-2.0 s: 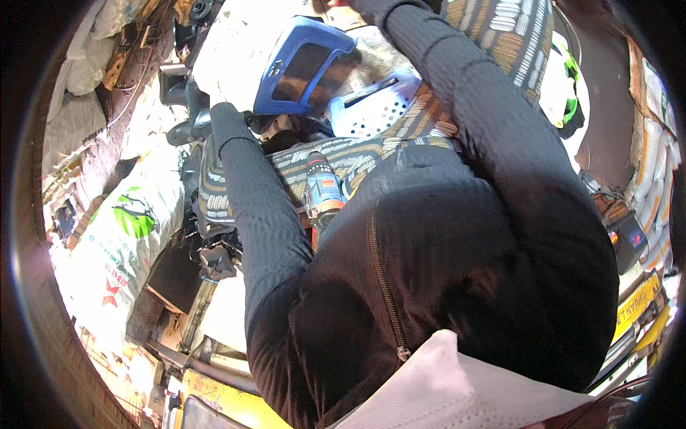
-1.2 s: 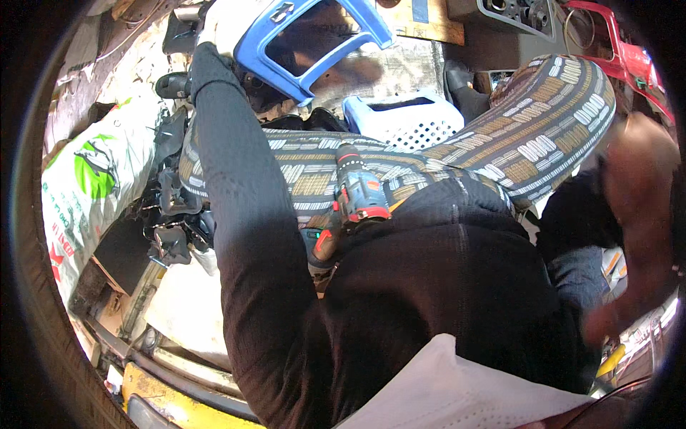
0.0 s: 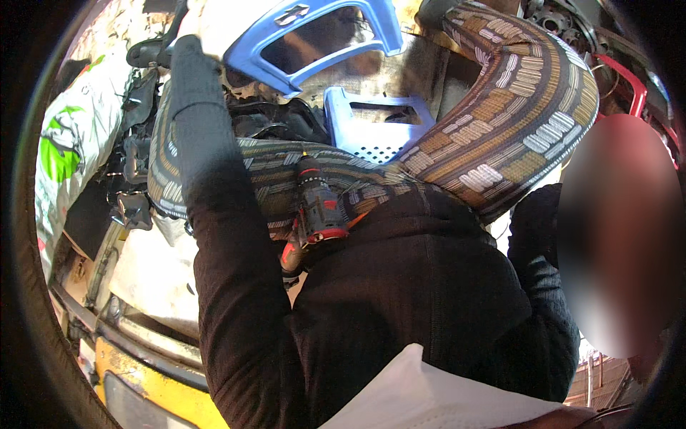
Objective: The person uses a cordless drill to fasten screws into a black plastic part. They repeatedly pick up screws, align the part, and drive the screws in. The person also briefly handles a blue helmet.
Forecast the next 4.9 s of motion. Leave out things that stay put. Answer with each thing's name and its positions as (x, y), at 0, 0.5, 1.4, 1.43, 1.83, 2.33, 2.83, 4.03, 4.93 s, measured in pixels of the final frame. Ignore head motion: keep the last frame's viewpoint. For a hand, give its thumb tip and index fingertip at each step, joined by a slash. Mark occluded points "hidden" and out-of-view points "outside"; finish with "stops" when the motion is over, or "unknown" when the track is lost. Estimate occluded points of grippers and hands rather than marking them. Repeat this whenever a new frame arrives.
black square plastic base: hidden hidden hidden hidden (282, 104) (245, 33) (369, 41) (375, 40) (356, 39)
blue plastic stool with white-covered top: hidden (315, 41) (348, 76) stops
handful of screws: hidden hidden hidden hidden hidden hidden (388, 30) (393, 51) hidden
right hand: (621, 321)/(611, 309) (645, 222)/(633, 216) outside outside outside outside (380, 44)/(398, 11) (419, 13)/(373, 20) outside

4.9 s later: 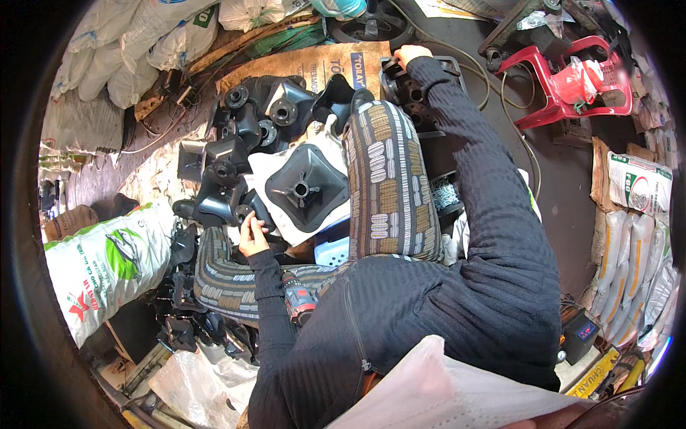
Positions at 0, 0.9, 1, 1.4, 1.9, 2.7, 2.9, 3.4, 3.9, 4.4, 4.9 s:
cordless drill: (298, 300) (298, 300) (298, 300) (298, 300) (298, 300) (249, 292) (251, 285) (239, 281) (240, 291) (236, 289) (240, 240)
black square plastic base: (305, 189) (309, 185) (311, 180) (307, 186) (300, 201) (281, 209) (281, 209) (281, 209) (281, 209) (281, 209) (290, 201)
round black flange with holes: hidden (295, 185) (301, 179) (299, 190) (291, 203) stops
handful of screws: hidden hidden hidden hidden (343, 189) (324, 216) (326, 216) (318, 224) (320, 237) hidden hidden
left hand: (253, 220)/(253, 213) (287, 179)/(282, 169) (295, 175)/(286, 166) (294, 187)/(279, 180) (268, 215)/(256, 200) (276, 297)/(252, 272) (280, 298)/(258, 274) (263, 300)/(242, 275) (265, 313)/(241, 280) (262, 298)/(246, 278) (262, 256)/(238, 237)
right hand: (401, 63)/(400, 58) (325, 172)/(324, 162) (332, 153)/(336, 151) (323, 157)/(333, 153) (332, 171)/(323, 175) (309, 196)/(296, 202) (313, 202)/(298, 204) (306, 216)/(295, 216) (312, 233)/(296, 233) (321, 185)/(314, 187) (298, 190)/(308, 195)

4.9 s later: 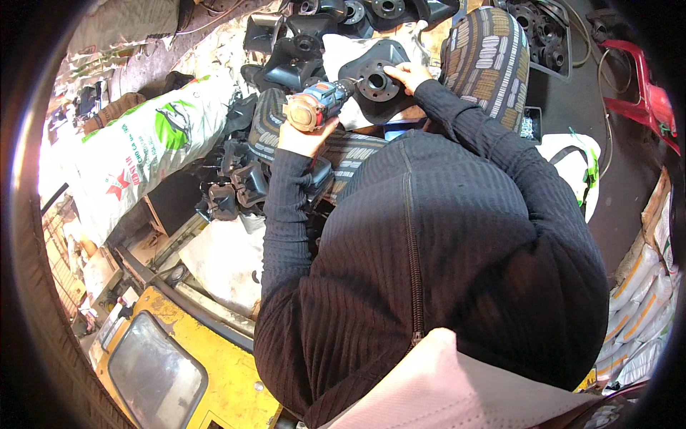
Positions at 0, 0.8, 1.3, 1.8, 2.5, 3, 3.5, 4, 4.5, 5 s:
cordless drill: (317, 105) (313, 95) (319, 92) (319, 101) (325, 119) (337, 132) (330, 134) (330, 111) (347, 103) (359, 105)
handful of screws: hidden hidden hidden hidden (413, 82) (414, 109) (411, 117) (420, 101) hidden hidden
left hand: (337, 125)/(312, 103) (326, 113)/(318, 107) (327, 113)/(317, 88) (331, 120)/(320, 96) (349, 141)/(330, 109) (353, 161)/(346, 134) (340, 169)/(326, 132) (351, 137)/(333, 105) (357, 126)/(343, 100) (361, 128)/(345, 100)
right hand: (384, 71)/(391, 78) (370, 68)/(378, 76) (380, 73)/(386, 80) (382, 78)/(389, 85) (408, 66)/(397, 62) (409, 107)/(389, 74) (411, 121)/(380, 94) (408, 85)/(406, 88) (394, 84)/(393, 90) (388, 81)/(390, 86)

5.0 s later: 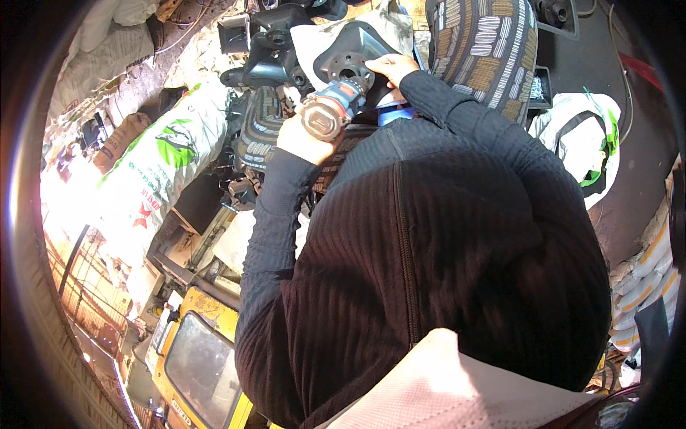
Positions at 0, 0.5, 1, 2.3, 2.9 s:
cordless drill: (333, 107) (341, 108) (306, 120) (304, 135) (313, 121)
left hand: (341, 130)/(320, 102) (348, 129)/(327, 102) (336, 141)/(310, 110) (326, 156)/(299, 128) (328, 140)/(309, 119)
right hand: (366, 64)/(371, 68) (366, 69)/(371, 73) (379, 50)/(373, 49) (387, 48)/(383, 50) (364, 60)/(370, 61)

